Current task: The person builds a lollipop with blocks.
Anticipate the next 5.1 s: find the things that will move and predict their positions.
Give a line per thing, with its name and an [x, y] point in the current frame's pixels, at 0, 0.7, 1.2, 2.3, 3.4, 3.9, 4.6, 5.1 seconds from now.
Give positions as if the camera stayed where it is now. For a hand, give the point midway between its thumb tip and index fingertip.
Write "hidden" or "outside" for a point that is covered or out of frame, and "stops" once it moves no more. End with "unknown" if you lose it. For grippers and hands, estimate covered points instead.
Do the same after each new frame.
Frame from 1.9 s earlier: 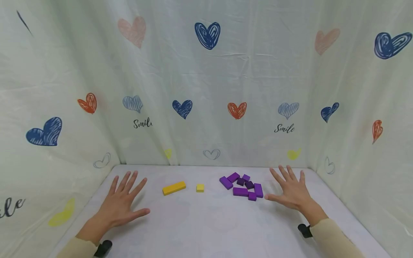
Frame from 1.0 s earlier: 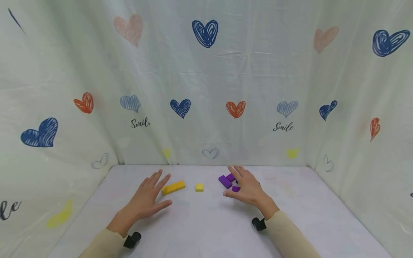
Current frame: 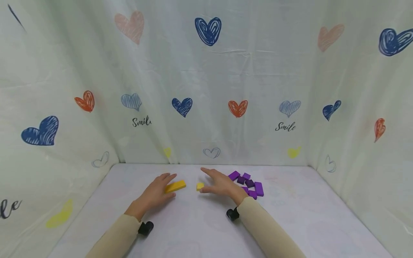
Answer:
long yellow block: [176, 186] [176, 186] [177, 187] [196, 207] [201, 219] [203, 218] stops
small yellow square block: [200, 186] [200, 186] [200, 186] [208, 191] [207, 197] [204, 199] stops
left hand: [172, 186] [173, 189] [173, 190] [192, 213] [199, 221] [202, 223] [202, 218] [202, 218]
right hand: [198, 182] [196, 187] [197, 187] [204, 193] [205, 197] [203, 199] [203, 202] [203, 202]

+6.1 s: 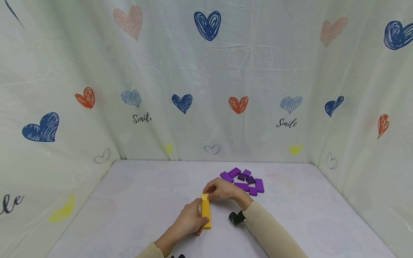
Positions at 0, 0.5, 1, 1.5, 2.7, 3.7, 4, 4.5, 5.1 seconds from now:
purple rectangular block: [226, 177] [226, 177] [226, 177] [226, 177] [226, 177] [227, 177] [227, 177] [226, 177] [217, 182]
right hand: [203, 198] [204, 199] [204, 198] [204, 199] [216, 178] [223, 179] [224, 179] [224, 181] [216, 184]

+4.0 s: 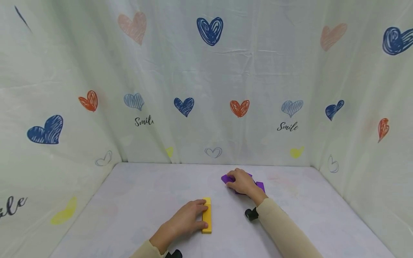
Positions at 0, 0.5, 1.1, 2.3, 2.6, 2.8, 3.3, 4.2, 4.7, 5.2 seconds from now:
purple rectangular block: [228, 180] [227, 180] [218, 185] [207, 192] stops
right hand: [225, 182] [225, 184] [217, 187] [205, 193] [205, 195] [205, 195] [205, 196] [205, 196] [204, 194] [207, 190]

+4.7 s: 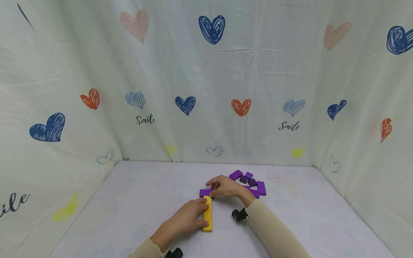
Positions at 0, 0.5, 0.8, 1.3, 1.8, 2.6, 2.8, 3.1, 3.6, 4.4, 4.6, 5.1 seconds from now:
dark purple square block: [243, 179] [243, 179] [243, 179] hidden hidden [241, 180] [241, 180] [241, 180] [232, 181] [221, 184] [221, 184] [217, 183]
right hand: [205, 193] [208, 189] [214, 185] [231, 174] [239, 178] [241, 180] [241, 180] [241, 181] [232, 182] [220, 183] [218, 184] [215, 185]

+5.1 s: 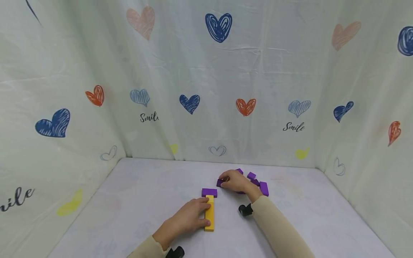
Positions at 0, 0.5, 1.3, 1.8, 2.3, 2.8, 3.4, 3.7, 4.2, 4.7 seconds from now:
dark purple square block: [220, 183] [218, 183] [214, 183] [208, 184] stops
right hand: [218, 184] [216, 184] [212, 184] [206, 185] [204, 186] [204, 186] [203, 186] [204, 186] [211, 181] [221, 178]

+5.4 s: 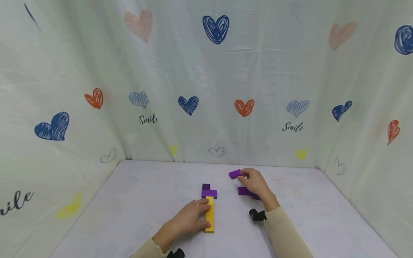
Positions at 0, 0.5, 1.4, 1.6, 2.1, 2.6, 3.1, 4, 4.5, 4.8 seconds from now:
dark purple square block: [255, 184] [255, 184] [254, 183] [254, 183] [253, 180] [242, 178] [232, 180] [215, 184] stops
right hand: [238, 177] [250, 180] [252, 184] [252, 184] [252, 181] [241, 179] [231, 181] [213, 185] stops

